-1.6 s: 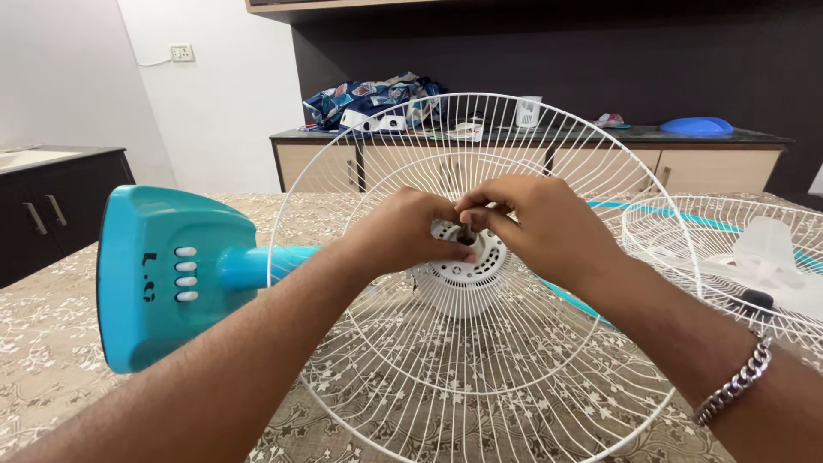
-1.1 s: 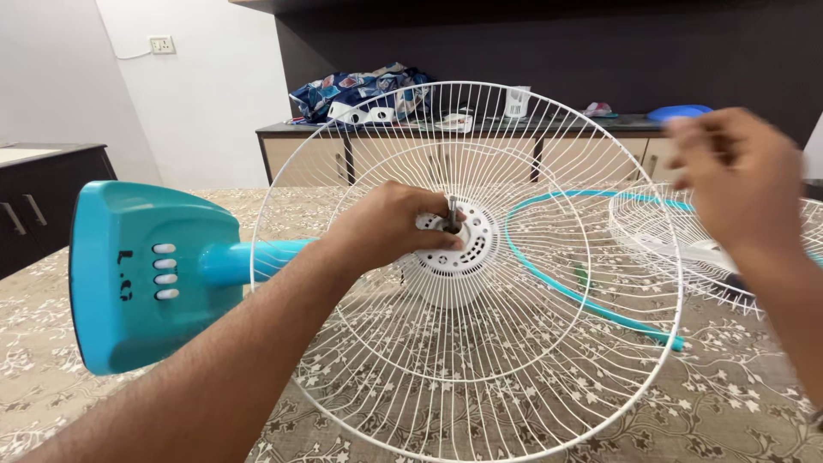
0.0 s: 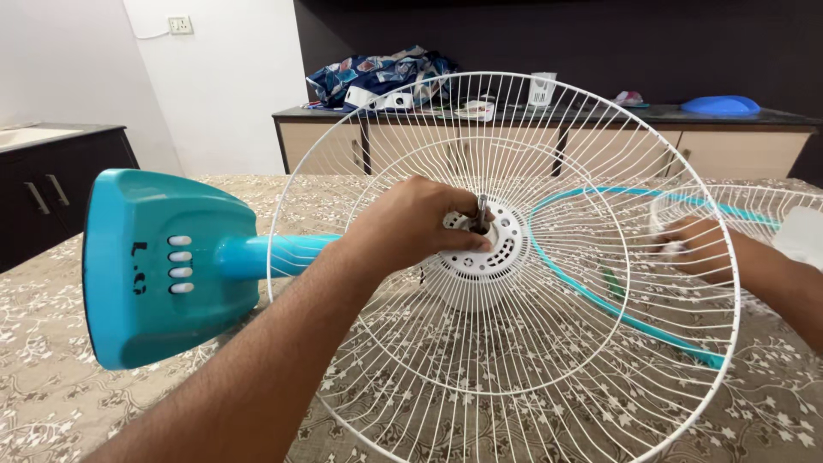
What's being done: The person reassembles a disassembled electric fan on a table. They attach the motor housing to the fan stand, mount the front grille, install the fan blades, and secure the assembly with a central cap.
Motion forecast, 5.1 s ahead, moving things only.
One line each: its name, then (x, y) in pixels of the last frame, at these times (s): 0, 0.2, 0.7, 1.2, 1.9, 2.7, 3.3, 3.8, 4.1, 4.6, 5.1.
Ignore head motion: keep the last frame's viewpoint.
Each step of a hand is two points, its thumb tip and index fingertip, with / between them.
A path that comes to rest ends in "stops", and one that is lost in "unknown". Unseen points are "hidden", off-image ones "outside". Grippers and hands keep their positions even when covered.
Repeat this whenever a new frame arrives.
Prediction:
white plastic lock nut: (671, 247) (671, 247) (671, 247) (681, 250) (769, 211) (752, 256) (763, 192) (545, 148) (489, 176) (481, 224) (478, 217)
white wire front grille: (765, 231) (795, 245) (792, 231) (745, 227) (792, 262) (792, 248) (774, 272) stops
white plastic fan blades: (802, 242) outside hidden hidden hidden outside outside (813, 271) (803, 283) stops
left hand: (490, 248)/(480, 224) (488, 252)/(480, 227) (487, 251)/(479, 222) (494, 254)/(487, 225) (493, 251)/(488, 223) (488, 254)/(486, 216) (489, 249)/(481, 216) (489, 252)/(478, 210) (488, 253)/(467, 196) (483, 245)/(477, 183) (494, 248)/(478, 195)
right hand: (663, 258)/(654, 249) (722, 294)/(717, 284) (691, 259)/(699, 236) (655, 249)/(674, 232) (739, 218)/(769, 222) (742, 296)/(753, 261) (733, 213)/(745, 211) (546, 179)/(548, 161) (484, 210)/(489, 186) (486, 210)/(479, 189) (495, 195)/(482, 184)

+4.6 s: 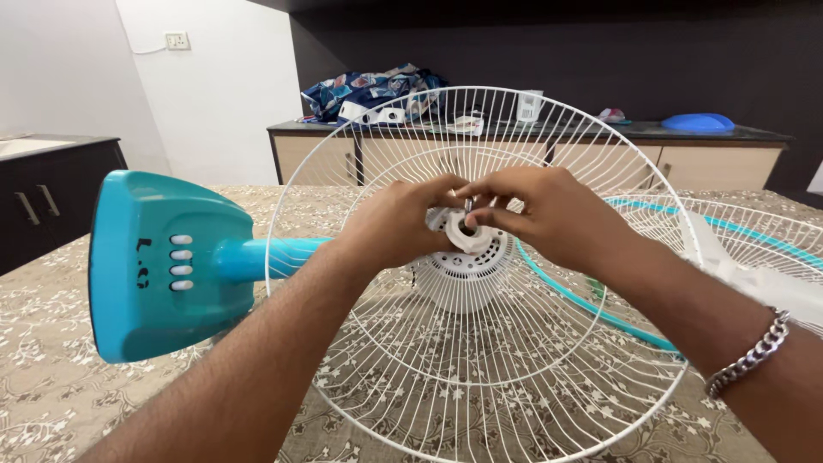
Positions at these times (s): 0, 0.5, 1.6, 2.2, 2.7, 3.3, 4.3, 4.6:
left hand: (471, 250)/(467, 192) (481, 253)/(467, 203) (482, 247)/(464, 204) (479, 246)/(462, 205) (461, 244)/(462, 201) (453, 238)/(465, 181) (463, 290)/(453, 197) (464, 291)/(456, 197)
right hand: (474, 217)/(468, 198) (483, 203)/(471, 192) (627, 173)/(630, 170) (513, 187)/(518, 152) (478, 190)/(470, 186) (478, 247)/(476, 202) (463, 261)/(477, 188) (458, 254)/(472, 183)

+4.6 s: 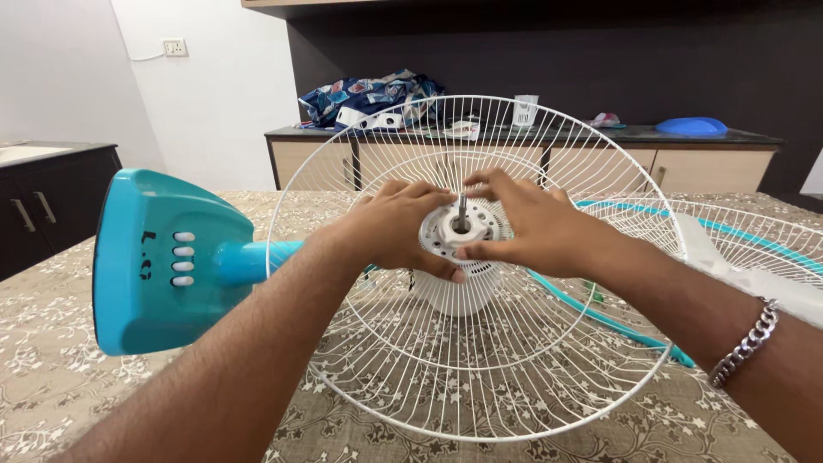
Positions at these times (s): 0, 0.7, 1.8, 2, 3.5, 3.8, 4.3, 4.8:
right hand: (454, 253)/(467, 185) (453, 263)/(474, 183) (463, 254)/(470, 193) (461, 255)/(460, 193) (442, 258)/(452, 214) (456, 264)/(455, 208) (459, 258)/(459, 205) (477, 250)/(475, 220)

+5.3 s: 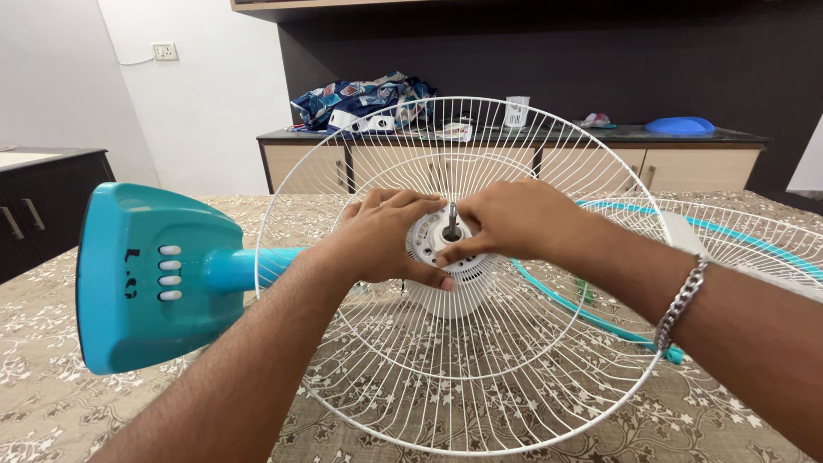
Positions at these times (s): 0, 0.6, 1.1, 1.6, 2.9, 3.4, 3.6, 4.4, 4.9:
left hand: (451, 297)/(440, 207) (453, 298)/(438, 209) (452, 298)/(440, 209) (454, 294)/(440, 205) (463, 287)/(434, 205) (466, 285)/(434, 206) (464, 286)/(434, 206) (470, 284)/(437, 204) (472, 284)/(437, 204)
right hand: (447, 266)/(485, 237) (456, 261)/(440, 225) (449, 264)/(449, 219) (456, 266)/(444, 219) (472, 246)/(451, 226) (455, 252)/(467, 229) (449, 253)/(465, 221) (477, 237)/(445, 225) (472, 255)/(456, 218)

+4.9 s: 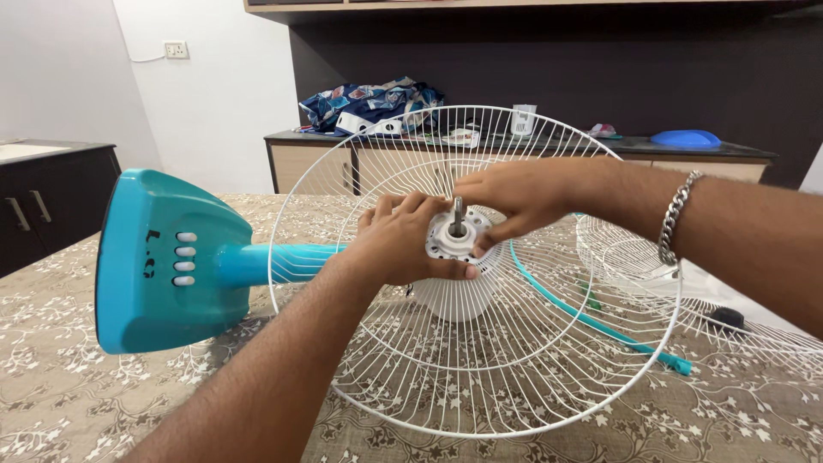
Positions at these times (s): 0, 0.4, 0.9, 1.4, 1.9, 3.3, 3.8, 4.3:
right hand: (477, 256)/(461, 219) (469, 258)/(481, 219) (458, 256)/(473, 218) (437, 249)/(485, 234) (454, 253)/(451, 211) (485, 247)/(463, 214) (485, 243)/(455, 210) (487, 243)/(449, 211)

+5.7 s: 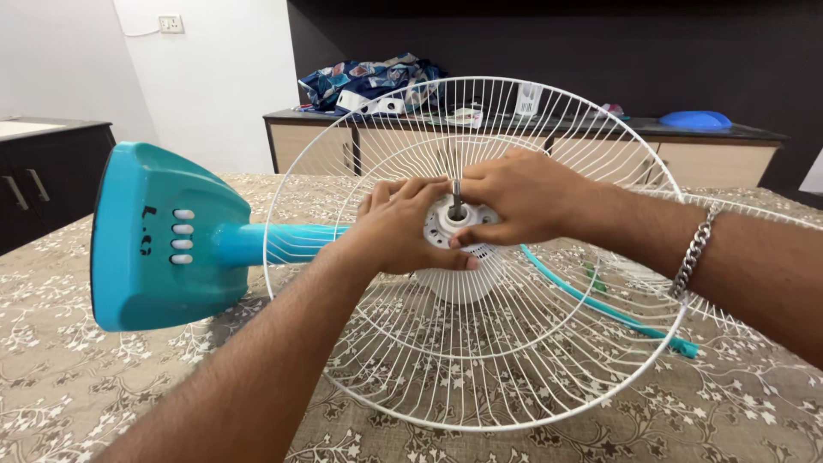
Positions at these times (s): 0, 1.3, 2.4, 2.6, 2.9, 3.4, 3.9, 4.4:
right hand: (461, 247)/(481, 213) (486, 223)/(472, 203) (450, 232)/(495, 222) (444, 229)/(496, 228) (483, 220)/(468, 194) (482, 231)/(475, 200) (454, 236)/(491, 219) (450, 233)/(500, 224)

